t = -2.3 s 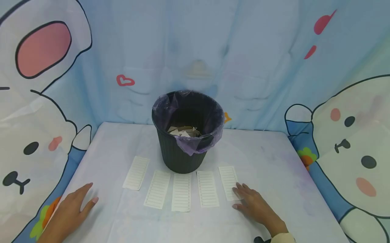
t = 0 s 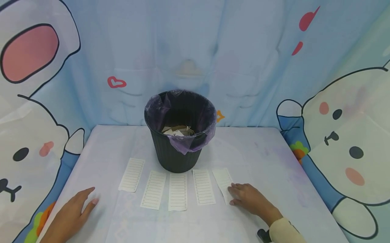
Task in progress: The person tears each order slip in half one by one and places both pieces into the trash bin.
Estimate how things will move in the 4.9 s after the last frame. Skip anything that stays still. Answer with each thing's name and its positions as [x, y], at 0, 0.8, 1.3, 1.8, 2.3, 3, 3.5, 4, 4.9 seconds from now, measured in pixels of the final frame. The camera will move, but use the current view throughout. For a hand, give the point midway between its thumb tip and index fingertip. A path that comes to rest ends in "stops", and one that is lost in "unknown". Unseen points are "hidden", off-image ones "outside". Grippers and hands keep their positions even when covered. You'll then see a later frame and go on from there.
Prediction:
white lined order slip: [224, 185] [225, 183] [206, 174] [172, 194] [171, 199] [172, 199] [174, 205] stops
left hand: [111, 193] [117, 191] [145, 184] [177, 185] [179, 191] [178, 194] [182, 195] [183, 196] [180, 194]
right hand: [239, 194] [242, 184] [226, 178] [194, 194] [192, 189] [187, 189] [187, 193] stops

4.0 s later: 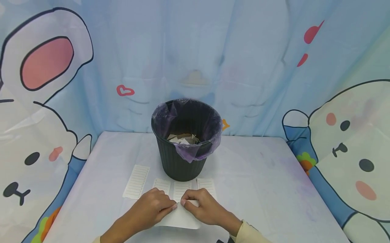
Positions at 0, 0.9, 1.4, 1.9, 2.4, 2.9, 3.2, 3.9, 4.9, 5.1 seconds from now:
white lined order slip: [179, 217] [178, 215] [179, 215] [180, 215] [181, 213] [184, 213] [185, 214] [186, 213] [187, 209] [188, 208]
right hand: [192, 202] [193, 202] [194, 202] [194, 200] [195, 201] [195, 199] [195, 198] [196, 197] [197, 193] [197, 193]

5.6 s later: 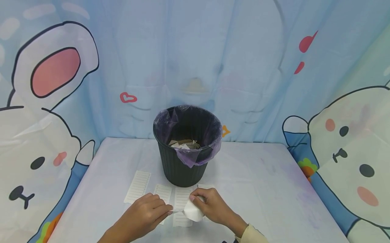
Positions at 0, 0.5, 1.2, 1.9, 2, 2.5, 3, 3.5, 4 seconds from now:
white lined order slip: [189, 212] [189, 211] [190, 210] [190, 210] [191, 210] [195, 209] [202, 204] [211, 160] [205, 130]
left hand: [184, 210] [183, 208] [184, 210] [183, 208] [183, 209] [184, 208] [182, 196] [174, 155] [179, 125]
right hand: [200, 196] [201, 195] [204, 194] [203, 194] [204, 194] [205, 193] [210, 188] [220, 151] [215, 121]

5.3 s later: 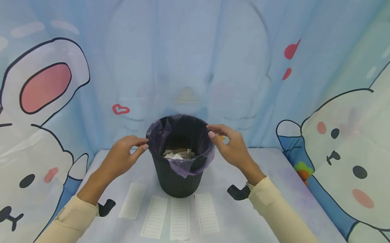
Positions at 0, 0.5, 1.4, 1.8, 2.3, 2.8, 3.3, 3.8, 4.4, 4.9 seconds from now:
white lined order slip: [132, 200] [132, 200] [133, 202] [129, 201] [128, 202] [138, 217] [156, 229] [158, 229] [160, 230] [164, 231]
left hand: [160, 145] [142, 185] [142, 201] [139, 200] [138, 191] [156, 207] [171, 221] [176, 218] stops
right hand: [219, 131] [239, 152] [233, 182] [224, 190] [215, 194] [197, 199] [179, 213] [180, 214] [183, 214] [184, 210]

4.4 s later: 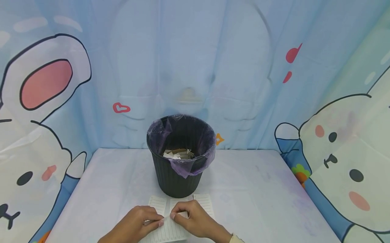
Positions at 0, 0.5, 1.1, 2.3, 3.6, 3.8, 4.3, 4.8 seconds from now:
white lined order slip: [165, 230] [168, 229] [169, 230] [173, 229] [181, 224] [181, 224] [181, 223] [182, 221]
right hand: [183, 214] [184, 211] [185, 213] [186, 212] [191, 206] stops

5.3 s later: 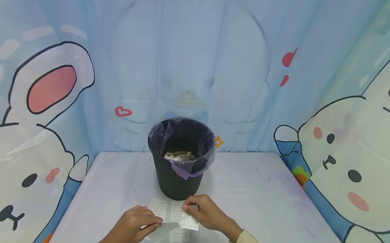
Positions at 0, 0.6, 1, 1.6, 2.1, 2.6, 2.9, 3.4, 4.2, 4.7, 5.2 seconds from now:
white lined order slip: [184, 222] [186, 222] [186, 222] [186, 221] [187, 221] [188, 221] [192, 219] [195, 219] [197, 165] [197, 143] [193, 143]
left hand: [174, 221] [175, 221] [174, 221] [174, 220] [172, 219] [172, 219] [171, 216] [171, 213] [164, 153] [171, 134] [177, 137]
right hand: [194, 206] [195, 206] [195, 206] [196, 206] [197, 205] [197, 205] [198, 204] [200, 202] [203, 153] [206, 132] [202, 134]

